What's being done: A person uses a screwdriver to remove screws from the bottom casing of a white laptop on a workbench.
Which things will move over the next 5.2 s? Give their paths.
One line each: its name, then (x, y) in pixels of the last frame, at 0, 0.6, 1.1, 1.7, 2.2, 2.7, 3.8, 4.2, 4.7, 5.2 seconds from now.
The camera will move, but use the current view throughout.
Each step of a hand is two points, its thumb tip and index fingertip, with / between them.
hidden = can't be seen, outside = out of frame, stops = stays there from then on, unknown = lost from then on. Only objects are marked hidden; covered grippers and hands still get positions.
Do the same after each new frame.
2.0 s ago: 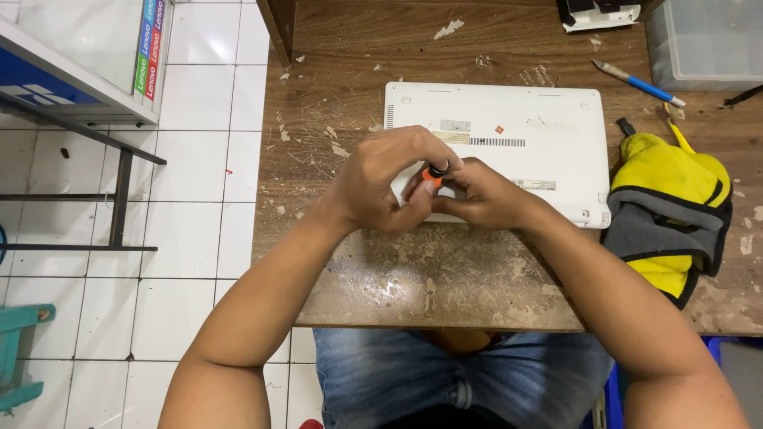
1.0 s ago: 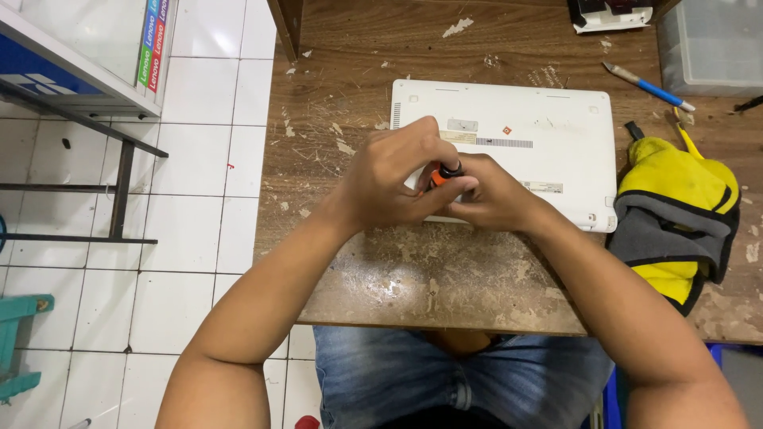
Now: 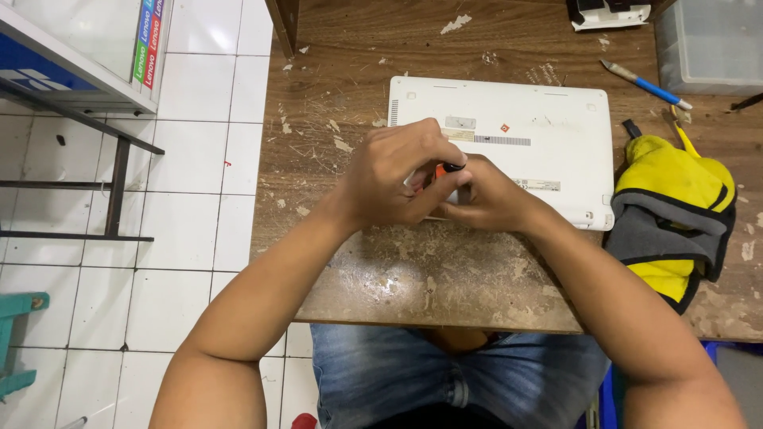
left hand: (462, 173)/(462, 165) (464, 172)/(457, 163) (460, 165)/(461, 156) (463, 172)/(454, 169) (457, 178)/(458, 172) (462, 179)/(460, 168) (462, 180)/(456, 173) (456, 176)/(463, 168) stops
right hand: (430, 207)/(428, 196) (429, 197)/(424, 184) (420, 200)/(414, 189) (427, 205)/(423, 189) (422, 210)/(420, 193) (430, 209)/(425, 196) (430, 207)/(418, 186) (441, 213)/(438, 201) (426, 208)/(414, 199) (439, 205)/(423, 196)

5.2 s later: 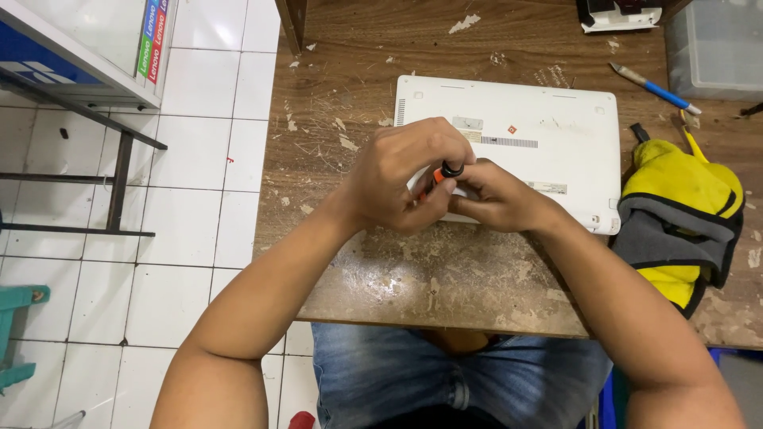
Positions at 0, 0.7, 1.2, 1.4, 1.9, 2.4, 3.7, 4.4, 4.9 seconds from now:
left hand: (462, 178)/(463, 171) (456, 177)/(467, 170) (465, 181)/(458, 169) (454, 183)/(460, 172) (450, 183)/(457, 171) (448, 181)/(454, 170) (452, 182)/(465, 168) (447, 178)/(467, 165) (446, 179)/(468, 166)
right hand: (445, 206)/(430, 197) (436, 203)/(425, 200) (437, 202)/(424, 203) (434, 204)/(429, 190) (431, 204)/(426, 190) (428, 196)/(419, 190) (435, 192)/(424, 193) (423, 202)/(423, 197) (440, 204)/(432, 202)

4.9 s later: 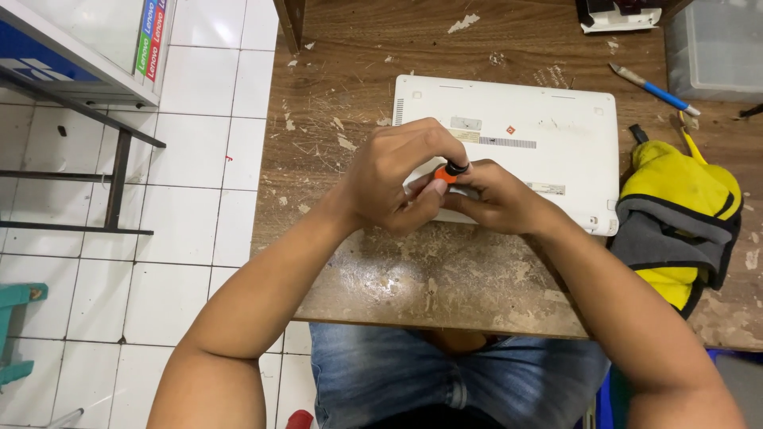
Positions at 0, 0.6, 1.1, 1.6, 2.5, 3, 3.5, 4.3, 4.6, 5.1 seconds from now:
left hand: (443, 179)/(466, 166) (449, 176)/(477, 162) (449, 176)/(478, 159) (447, 176)/(470, 159) (464, 162)/(475, 159) (452, 166)/(462, 157) (456, 169)/(462, 160) (469, 171)/(457, 157) (449, 162)/(460, 157) (454, 164)/(459, 157)
right hand: (438, 203)/(430, 202) (425, 201)/(423, 185) (429, 195)/(434, 178) (433, 194)/(429, 184) (428, 198)/(427, 173) (436, 202)/(430, 193) (430, 210)/(427, 201) stops

